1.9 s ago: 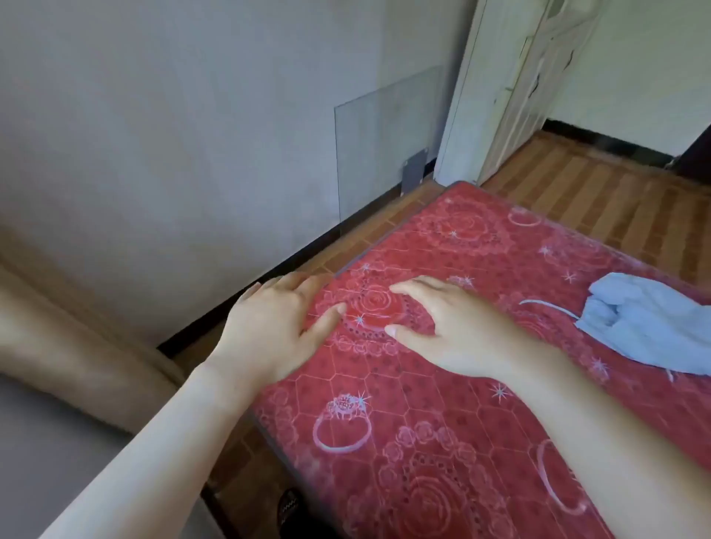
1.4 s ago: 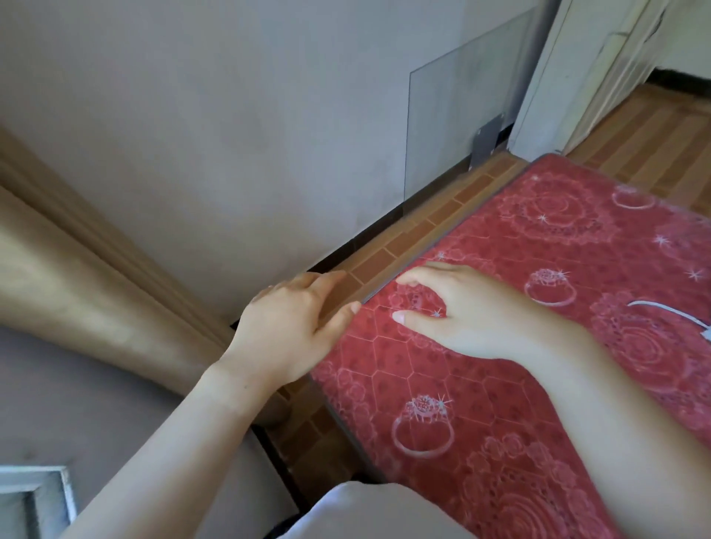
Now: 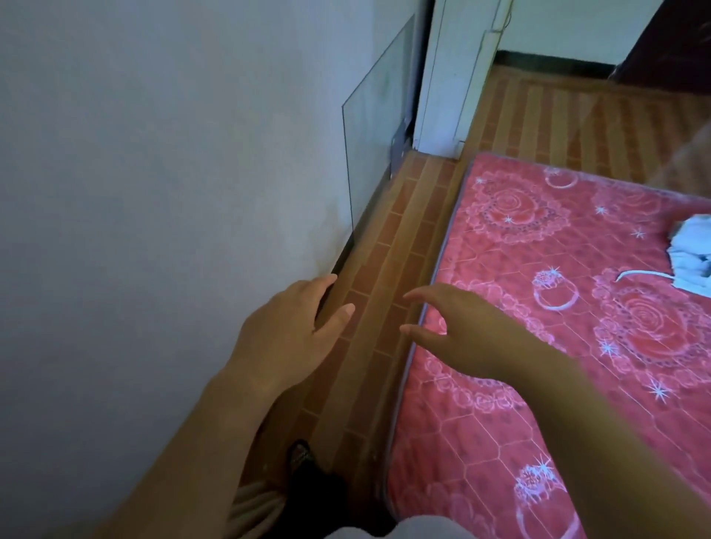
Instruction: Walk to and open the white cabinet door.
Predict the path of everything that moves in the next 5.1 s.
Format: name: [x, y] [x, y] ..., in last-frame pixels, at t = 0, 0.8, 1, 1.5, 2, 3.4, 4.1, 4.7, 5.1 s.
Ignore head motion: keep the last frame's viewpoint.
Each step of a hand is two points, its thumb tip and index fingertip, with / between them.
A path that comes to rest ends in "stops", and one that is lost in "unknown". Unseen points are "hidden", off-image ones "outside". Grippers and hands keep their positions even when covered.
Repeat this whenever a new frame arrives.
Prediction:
left hand: [355, 301]/[341, 262] [309, 155]/[318, 141] [341, 124]/[348, 112] [449, 49]/[449, 40] [459, 4]/outside outside outside outside outside
right hand: [398, 325]/[398, 288] [351, 177]/[367, 156] [384, 141]/[400, 124] [462, 69]/[471, 57] [473, 22]/[478, 17] outside outside outside outside

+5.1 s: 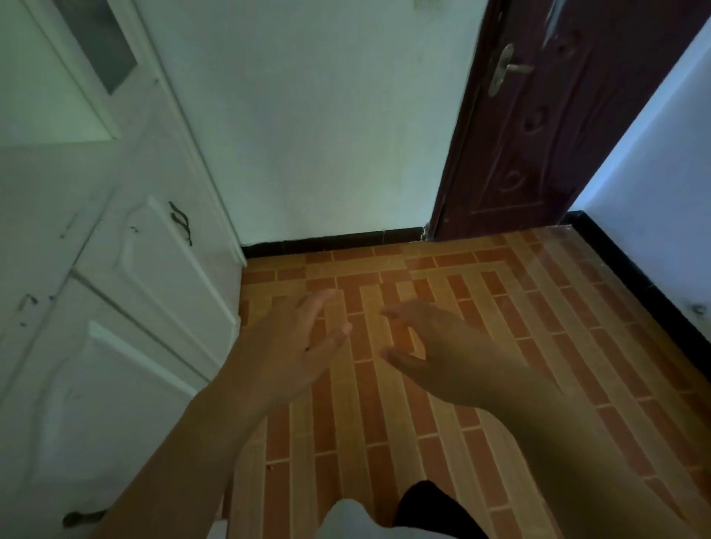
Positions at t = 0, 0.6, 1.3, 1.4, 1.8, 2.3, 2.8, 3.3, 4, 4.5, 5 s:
white cabinet door with glass panel: [94, 39] [94, 39] [94, 39] [94, 39] [94, 39] [94, 39] [94, 39] [94, 39] outside outside outside
left hand: [354, 322]/[341, 280] [280, 138]/[259, 132] [132, 24]/[109, 19] [120, 8]/[94, 7] outside outside outside outside outside outside outside
right hand: [376, 348]/[369, 299] [304, 148]/[288, 139] [145, 32]/[131, 18] [131, 21]/[116, 9] outside outside outside outside outside outside outside

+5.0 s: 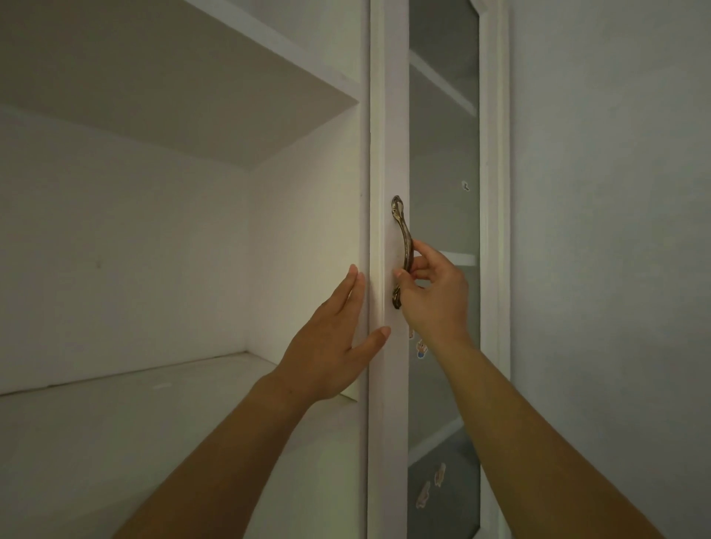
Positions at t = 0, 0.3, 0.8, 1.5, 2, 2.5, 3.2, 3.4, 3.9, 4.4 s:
white cabinet door with glass panel: [440, 239] [448, 238] [446, 235] [461, 234] [459, 231] [557, 242] [627, 241] [667, 241] outside [691, 261]
left hand: [388, 326]/[362, 267] [390, 328]/[363, 269] [402, 336]/[377, 276] [424, 336]/[378, 280] [414, 336]/[376, 277] [483, 363]/[433, 295] outside/[671, 295] outside outside outside
right hand: [398, 268]/[405, 235] [404, 267]/[414, 234] [405, 267]/[413, 235] [408, 268]/[411, 236] [410, 263]/[409, 246] [584, 281]/[593, 234] [652, 278]/[648, 243] [710, 283]/[692, 246] outside outside

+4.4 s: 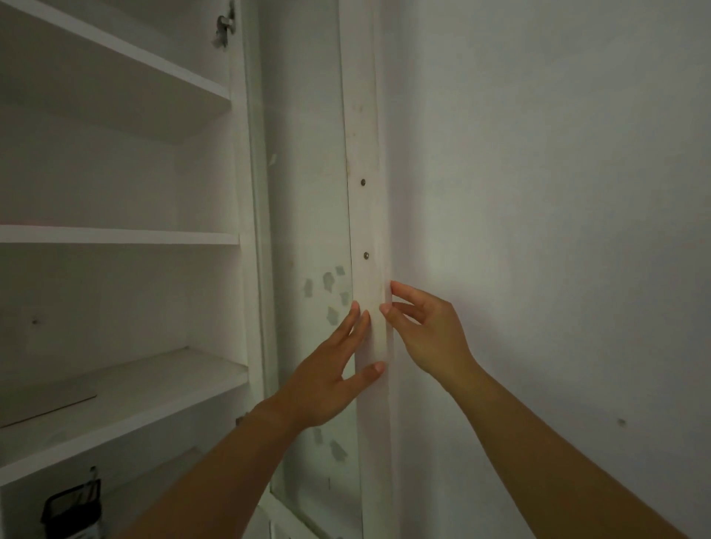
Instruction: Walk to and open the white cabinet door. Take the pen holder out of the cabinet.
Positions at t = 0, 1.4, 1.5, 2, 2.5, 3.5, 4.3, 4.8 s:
white cabinet door with glass panel: [317, 231] [326, 386] stops
black mesh pen holder with pens: [73, 517] [73, 517] [73, 517] [73, 517] [73, 517] [73, 517] [109, 515] [134, 513]
left hand: [388, 364]/[370, 307] [142, 523]/[149, 487] [131, 529]/[142, 491] outside/[126, 515] outside/[115, 527] [90, 535]/[60, 517] [87, 538]/[52, 531] [108, 533]/[89, 515]
right hand: [381, 302]/[385, 278] [183, 492]/[190, 465] [177, 498]/[184, 472] [145, 512]/[151, 489] [166, 509]/[162, 492] [98, 518]/[110, 477] [115, 520]/[124, 480] [137, 526]/[147, 481]

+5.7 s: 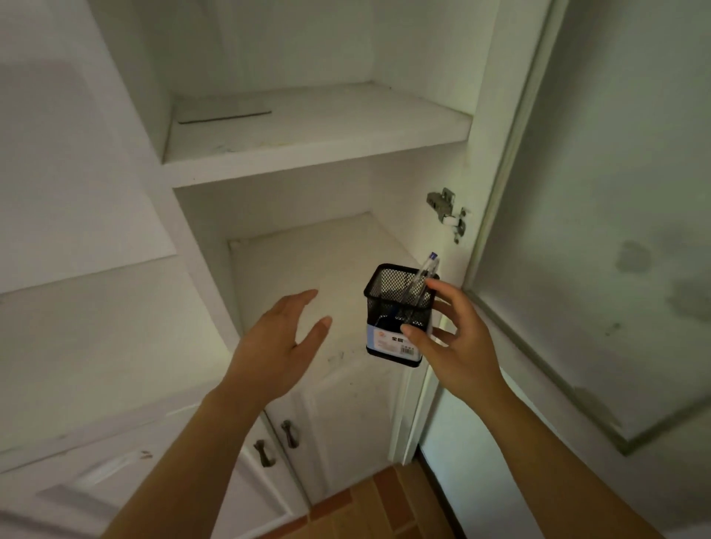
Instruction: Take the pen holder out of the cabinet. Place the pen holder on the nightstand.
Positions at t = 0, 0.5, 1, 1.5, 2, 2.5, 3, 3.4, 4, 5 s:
black mesh pen holder with pens: [400, 315] [482, 450] outside hidden hidden hidden hidden hidden hidden hidden
left hand: [329, 315]/[320, 283] [405, 440]/[379, 371] outside/[496, 471] unknown
right hand: [404, 328]/[423, 282] [492, 472]/[527, 400] outside unknown

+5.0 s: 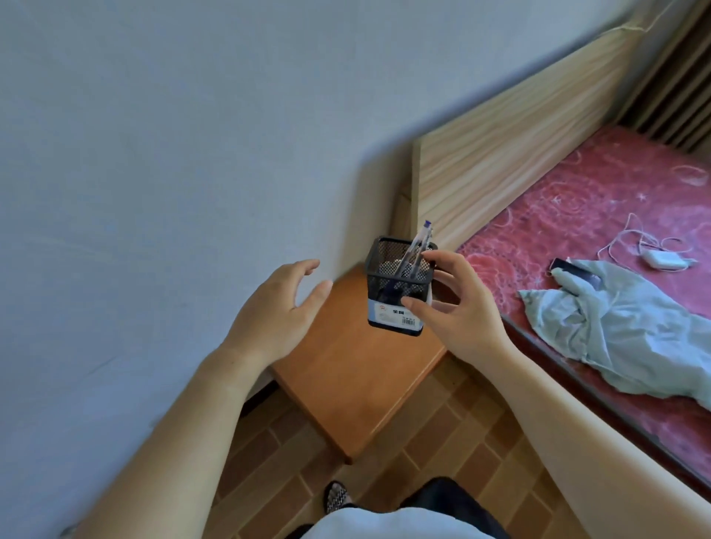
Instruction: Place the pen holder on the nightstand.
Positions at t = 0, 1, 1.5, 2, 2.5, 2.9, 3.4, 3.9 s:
black mesh pen holder with pens: [399, 286] [383, 240] [368, 266] [363, 267] stops
left hand: [328, 278]/[321, 253] [361, 242]/[350, 239] [358, 285]/[346, 281] [350, 289]/[337, 283] [347, 285]/[336, 278] [350, 283]/[338, 275] [358, 232]/[342, 226] [384, 180]/[357, 176]
right hand: [405, 300]/[420, 257] [390, 247]/[383, 225] [375, 274]/[370, 255] [370, 275]/[365, 256] [369, 278]/[362, 260] [374, 271]/[367, 252] [379, 234]/[368, 226] [410, 176]/[382, 171]

